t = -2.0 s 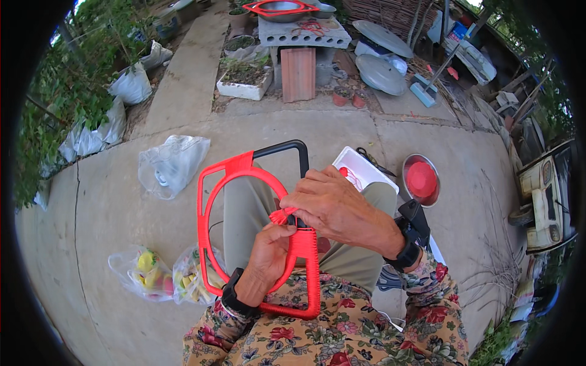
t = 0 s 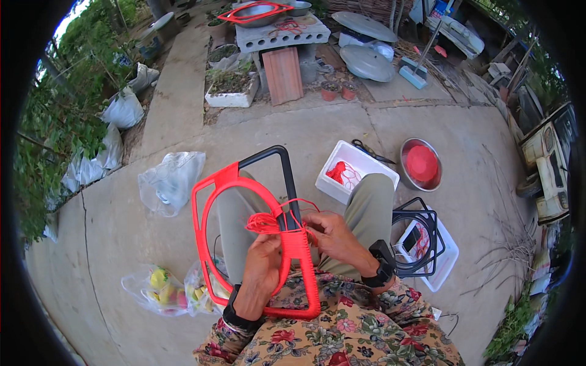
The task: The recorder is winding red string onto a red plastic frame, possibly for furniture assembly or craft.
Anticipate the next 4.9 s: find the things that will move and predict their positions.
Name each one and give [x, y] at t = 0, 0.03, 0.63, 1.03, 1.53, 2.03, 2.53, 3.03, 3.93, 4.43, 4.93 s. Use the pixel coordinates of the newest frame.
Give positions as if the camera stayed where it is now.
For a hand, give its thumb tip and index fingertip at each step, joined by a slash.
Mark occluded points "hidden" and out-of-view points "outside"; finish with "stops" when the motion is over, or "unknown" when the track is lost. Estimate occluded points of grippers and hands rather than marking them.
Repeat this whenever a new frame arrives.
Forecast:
bundle of red string: [264, 223] [266, 224] [320, 202] [342, 207] [365, 212] [325, 218] [328, 219] [331, 218] [350, 215] [369, 210] [322, 207]
left hand: [280, 236]/[283, 223] [279, 236]/[282, 223] [275, 226]/[287, 217] [288, 223]/[299, 218] [268, 215]/[275, 203] [263, 231]/[261, 228] [267, 228]/[267, 224] [269, 228]/[265, 225] [272, 228]/[267, 224] [276, 222]/[296, 224] [280, 227]/[296, 221]
right hand: [300, 231]/[295, 226] [303, 229]/[298, 224] [342, 201]/[337, 196] [366, 195]/[361, 195] [368, 187]/[356, 197] [303, 219]/[299, 213] [306, 225]/[307, 222] [309, 224]/[310, 225] [334, 220]/[344, 218] [348, 211]/[356, 219] [302, 209]/[305, 207]

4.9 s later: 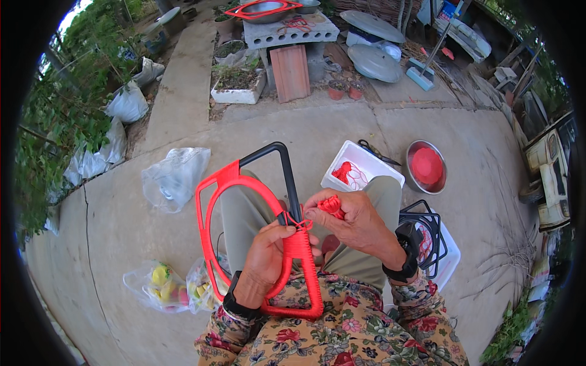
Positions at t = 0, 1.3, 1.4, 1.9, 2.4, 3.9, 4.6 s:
red and black frame: [257, 231] [256, 232] [256, 231] [254, 231] [255, 230] [267, 229] [270, 230]
bundle of red string: [331, 209] [359, 222] [362, 221] [381, 214] [370, 197] [346, 191] [263, 227]
left hand: [288, 228]/[304, 221] [297, 225]/[305, 227] [297, 225]/[305, 228] [291, 224]/[304, 224] [294, 226]/[305, 226] [287, 239]/[302, 237] [269, 228]/[286, 220]
right hand: [312, 210]/[315, 208] [348, 229]/[353, 220] [350, 229]/[356, 220] [365, 208]/[375, 221] [348, 187]/[349, 197] [318, 190]/[315, 201] [254, 237]/[272, 227]

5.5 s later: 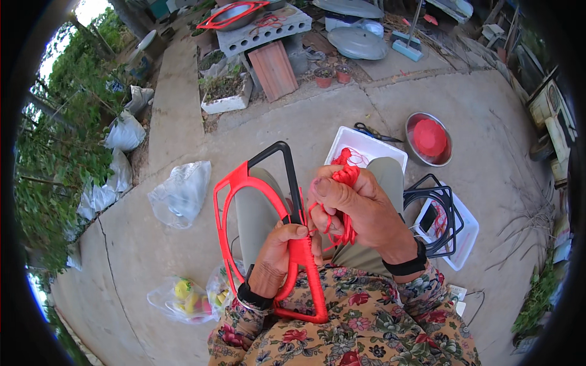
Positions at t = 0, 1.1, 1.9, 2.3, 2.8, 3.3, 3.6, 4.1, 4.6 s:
red and black frame: [266, 231] [253, 233] [253, 239] [247, 241] [253, 235] stops
bundle of red string: [345, 201] [428, 187] [458, 139] [472, 170] [349, 186] [297, 195] [284, 213] [282, 217] [279, 220]
left hand: [301, 226]/[311, 229] [291, 222]/[305, 225] [294, 219]/[307, 223] [282, 215]/[294, 220] [285, 219]/[293, 218] [283, 222]/[293, 222] [285, 220]/[287, 218] [284, 220]/[286, 214] [282, 220]/[283, 216]
right hand: [324, 176]/[331, 208] [433, 153]/[418, 159] [471, 116]/[463, 123] [477, 143]/[472, 149] [345, 171]/[338, 173] [297, 202]/[293, 196] [294, 219]/[287, 212] [289, 223]/[282, 214] [315, 198]/[310, 191]

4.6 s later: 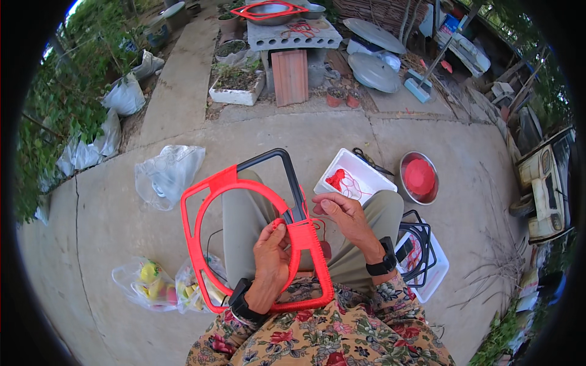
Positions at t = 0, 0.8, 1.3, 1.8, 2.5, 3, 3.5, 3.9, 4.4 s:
bundle of red string: [277, 225] [277, 229] [279, 230] [283, 226] [338, 198] [396, 200] [428, 188] [439, 187] [426, 184]
left hand: [281, 226]/[281, 222] [277, 231]/[279, 228] [279, 231]/[280, 228] [274, 233]/[283, 226] [284, 229]/[288, 225] [283, 219]/[288, 215] [277, 218]/[288, 212] [279, 219]/[293, 214] [288, 221]/[295, 219]
right hand: [319, 211]/[314, 203] [324, 227]/[319, 217] [346, 201]/[338, 183] [293, 235]/[291, 223] [331, 204]/[331, 193] [389, 190]/[386, 186] [420, 179]/[419, 174] [434, 171]/[430, 169] [414, 175]/[413, 166]

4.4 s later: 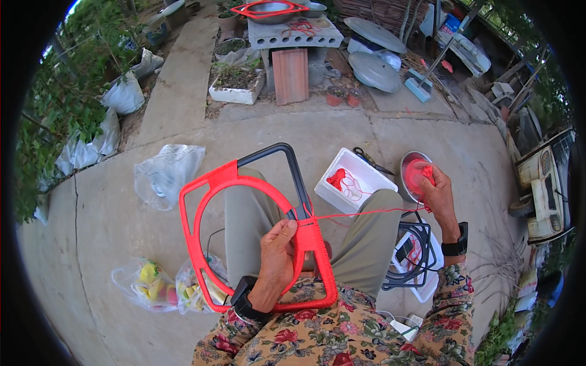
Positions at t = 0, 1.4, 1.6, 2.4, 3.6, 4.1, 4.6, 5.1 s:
red and black frame: [254, 230] [250, 239] [254, 242] [255, 238] [255, 238] [254, 242] [256, 239] [258, 235]
bundle of red string: [428, 185] [345, 234] [339, 247] [344, 261] [335, 248] [337, 256] [345, 250] [336, 235]
left hand: [290, 222]/[297, 220] [282, 243]/[291, 246] [285, 247]/[293, 250] [300, 244]/[307, 241] [284, 244]/[290, 246] [288, 251]/[288, 254] [286, 240]/[294, 246] [291, 239]/[302, 234]
right hand: [416, 175]/[414, 166] [334, 216]/[346, 233] [326, 232]/[336, 246] [333, 244]/[339, 257] [316, 242]/[316, 246] [317, 250]/[319, 257] [334, 233]/[324, 238] [321, 243]/[330, 239]

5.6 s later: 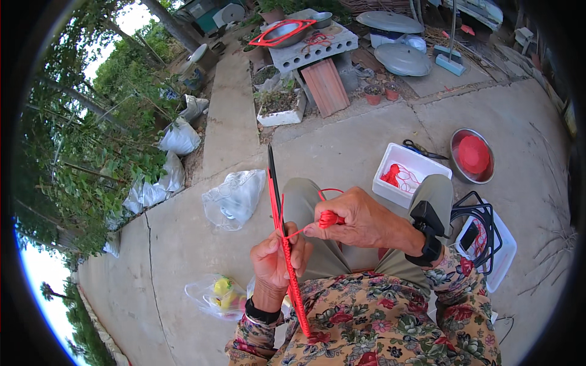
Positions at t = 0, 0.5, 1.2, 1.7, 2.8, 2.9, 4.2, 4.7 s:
red and black frame: [285, 241] [271, 249] [288, 233] [301, 236] [292, 240] stops
bundle of red string: [330, 220] [314, 234] [355, 201] [369, 210] [333, 210] [329, 211] [308, 213] [307, 215]
left hand: [271, 239]/[289, 238] [262, 263]/[274, 257] [321, 227]/[321, 226] [343, 224]/[343, 223] [318, 229]/[326, 231] [318, 229]/[326, 231] [308, 232]/[313, 226] [304, 234]/[307, 231]
right hand: [312, 234]/[332, 226] [297, 248]/[319, 239] [338, 211]/[348, 219] [356, 216]/[365, 223] [332, 213]/[332, 205] [330, 216]/[331, 210] [343, 214]/[333, 208] [341, 222]/[336, 192]

